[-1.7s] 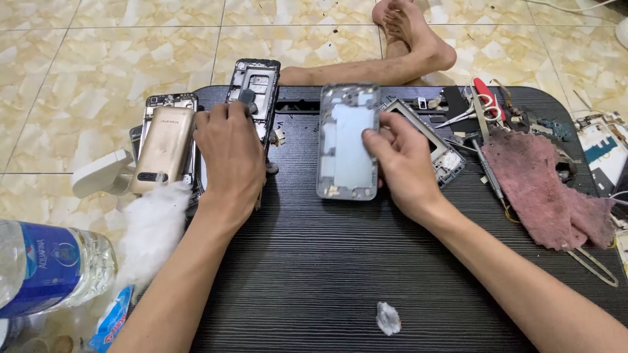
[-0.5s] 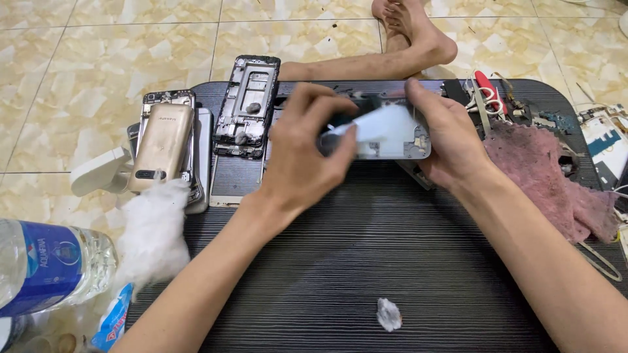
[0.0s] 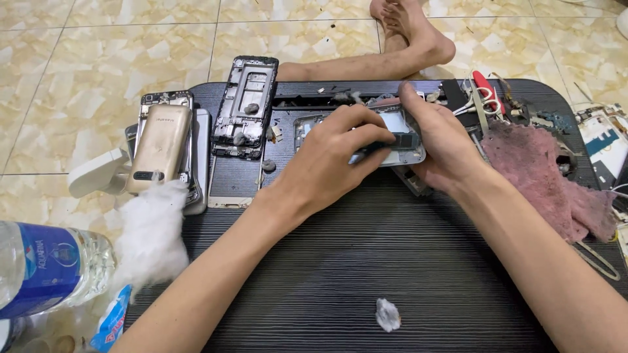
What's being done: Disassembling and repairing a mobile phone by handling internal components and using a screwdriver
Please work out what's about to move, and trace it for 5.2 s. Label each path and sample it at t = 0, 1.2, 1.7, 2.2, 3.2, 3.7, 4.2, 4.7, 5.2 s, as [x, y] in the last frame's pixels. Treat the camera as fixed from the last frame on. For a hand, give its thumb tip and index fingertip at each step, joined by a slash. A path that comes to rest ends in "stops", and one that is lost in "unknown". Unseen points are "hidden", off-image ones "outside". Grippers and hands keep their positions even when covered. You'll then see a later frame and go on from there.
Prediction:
silver phone housing: [381, 126] [371, 147] [373, 144] [375, 143] [380, 137] [365, 160] [361, 143] [362, 154] [358, 162]
blue circuit board: [389, 143] [360, 132] [367, 124] [374, 140] [383, 153] [384, 170] [383, 143] [386, 148] [379, 152]
left hand: [382, 147]/[390, 138] [329, 162]/[353, 124] [355, 137]/[364, 119] [369, 153]/[375, 129] [385, 162]/[385, 145] [356, 140]/[351, 124] [368, 145]/[345, 144] [386, 149]/[359, 134] [377, 138]/[363, 132]
right hand: [408, 83]/[385, 104] [406, 92]/[384, 108] [406, 92]/[383, 108] [405, 93]/[381, 108] [424, 87]/[389, 105] [401, 91]/[380, 115] [404, 88]/[400, 78] [383, 114]/[387, 85] [372, 130]/[370, 87]

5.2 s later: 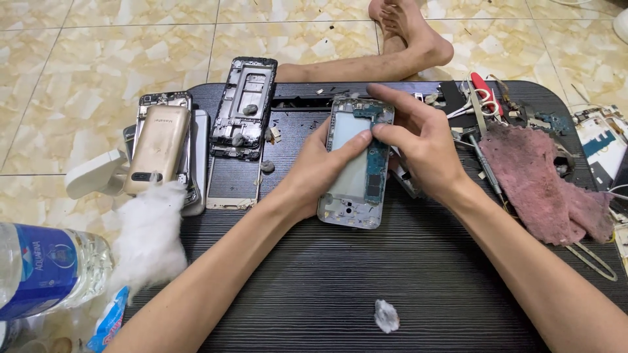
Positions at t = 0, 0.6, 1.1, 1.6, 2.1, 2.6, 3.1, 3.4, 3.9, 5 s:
silver phone housing: [356, 163] [362, 171] [359, 167] [352, 156] [339, 150] [337, 151] [338, 150] [338, 150] [339, 150] [342, 152]
blue circuit board: [378, 153] [383, 163] [381, 150] [370, 139] [351, 133] [351, 133] [349, 131] [348, 131] [350, 131] hidden
gray phone midframe with rectangular opening: [401, 174] [401, 174] [401, 174] [401, 174] [394, 136] [403, 122] [395, 125] [392, 126] [368, 134] [341, 156]
left hand: [376, 139]/[362, 133] [386, 155]/[375, 132] [398, 158]/[378, 136] [382, 146]/[353, 123] [327, 120]/[330, 113] [308, 119]/[346, 117] [285, 110]/[337, 104] [289, 108]/[346, 104] [295, 113]/[346, 107] [302, 108]/[338, 121]
right hand: [370, 131]/[369, 89] [367, 130]/[369, 102] [378, 116]/[374, 94] [410, 122]/[409, 101] [378, 152]/[408, 100] [391, 115]/[423, 82] [422, 82]/[400, 108] [426, 76]/[418, 113] [369, 113]/[381, 108] [355, 109]/[365, 97]

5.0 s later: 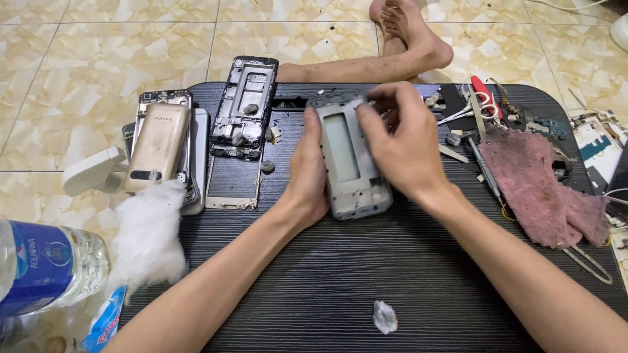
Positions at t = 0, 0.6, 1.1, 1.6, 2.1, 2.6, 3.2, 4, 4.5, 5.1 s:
silver phone housing: [345, 152] [349, 166] [350, 170] [354, 166] [367, 159] [382, 139] [386, 145] [380, 167] [366, 177] [366, 179]
gray phone midframe with rectangular opening: [350, 155] [355, 170] [355, 175] [358, 170] [371, 164] [382, 145] [385, 146] [378, 164] [363, 175] [363, 177]
left hand: [307, 107]/[342, 121] [360, 117]/[373, 137] [360, 117]/[372, 126] [361, 118]/[376, 140] [359, 139]/[364, 155] [343, 126]/[346, 129] [331, 108]/[337, 108] [360, 120]/[365, 119] [362, 120]/[370, 125] [366, 113]/[372, 127]
right hand: [359, 110]/[369, 97] [377, 110]/[373, 126] [372, 112]/[371, 137] [382, 105]/[379, 130] [389, 107]/[390, 122] [428, 98]/[424, 118] [415, 122]/[412, 133] [390, 102]/[384, 132] [381, 111]/[388, 138] [376, 110]/[380, 143]

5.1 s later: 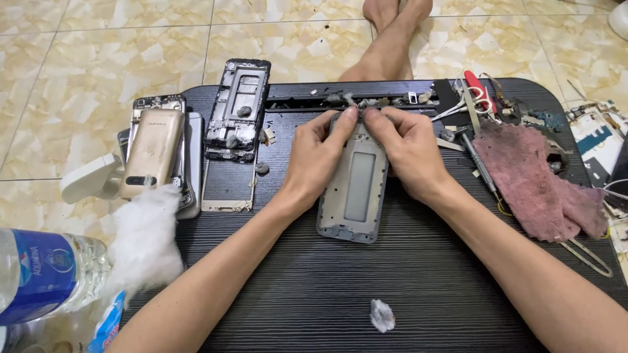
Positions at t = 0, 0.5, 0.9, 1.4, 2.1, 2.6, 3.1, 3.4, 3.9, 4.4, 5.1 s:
silver phone housing: [358, 178] [368, 179] [368, 185] stops
gray phone midframe with rectangular opening: [355, 176] [367, 177] [366, 183] [369, 188] stops
silver precision screwdriver: [479, 166] [479, 166] [471, 134] [463, 102] [410, 132] [416, 138] [397, 119] [388, 106] [363, 114] [357, 119] [361, 124]
left hand: [357, 112]/[364, 126] [366, 133]/[348, 113] [361, 143]/[342, 126] [352, 146]/[339, 126] [352, 161]/[341, 136] [364, 162]/[351, 133] [374, 141]/[368, 149] [347, 144]/[347, 132] [308, 157]/[299, 150] [304, 147]/[307, 144] [308, 143]/[311, 139]
right hand: [367, 109]/[373, 142] [377, 100]/[382, 129] [443, 127]/[458, 115] [477, 116]/[465, 93] [414, 87]/[399, 76] [406, 84]/[399, 76] [428, 76]/[415, 70] [381, 108]/[410, 62] [355, 116]/[376, 92] [353, 117]/[371, 95] [356, 121]/[374, 96]

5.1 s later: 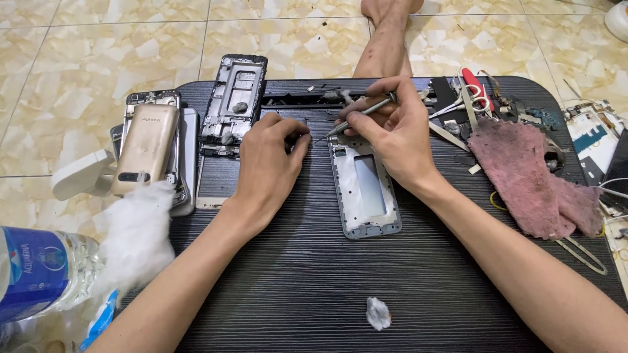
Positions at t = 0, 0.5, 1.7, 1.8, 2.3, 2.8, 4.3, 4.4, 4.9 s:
silver precision screwdriver: [358, 117] [385, 104] [392, 98] [390, 99] [389, 100] [390, 99] [408, 90] stops
left hand: [305, 138]/[308, 134] [312, 147]/[313, 145] [343, 127]/[338, 114] [342, 127]/[337, 116] [341, 128]/[334, 112] [341, 125]/[332, 112] [356, 134]/[359, 105] stops
right hand: [353, 115]/[371, 89] [380, 98]/[408, 71] [388, 99]/[420, 60] [385, 102]/[416, 61] [386, 100]/[415, 63] [387, 100]/[417, 62] [397, 94]/[445, 40] [398, 94]/[447, 41] [396, 95]/[443, 45]

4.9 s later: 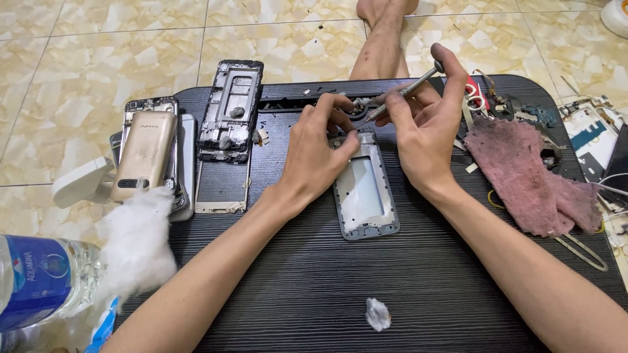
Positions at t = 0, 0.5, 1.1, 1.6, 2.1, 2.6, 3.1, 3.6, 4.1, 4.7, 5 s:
silver precision screwdriver: [402, 95] [401, 94] [400, 94] [401, 95] [402, 94] [396, 96] stops
left hand: [352, 137]/[352, 106] [351, 140]/[343, 118] [350, 138]/[343, 120] [350, 136]/[343, 118] [345, 138]/[340, 116] [361, 149]/[348, 129] [363, 151]/[346, 130] [363, 151]/[347, 138] stops
right hand: [390, 97]/[435, 48] [390, 97]/[432, 49] [388, 98]/[429, 48] [389, 99]/[430, 49] [392, 94]/[434, 46] [380, 101]/[423, 45] [378, 102]/[418, 48] [371, 104]/[408, 51] [374, 103]/[413, 52] stops

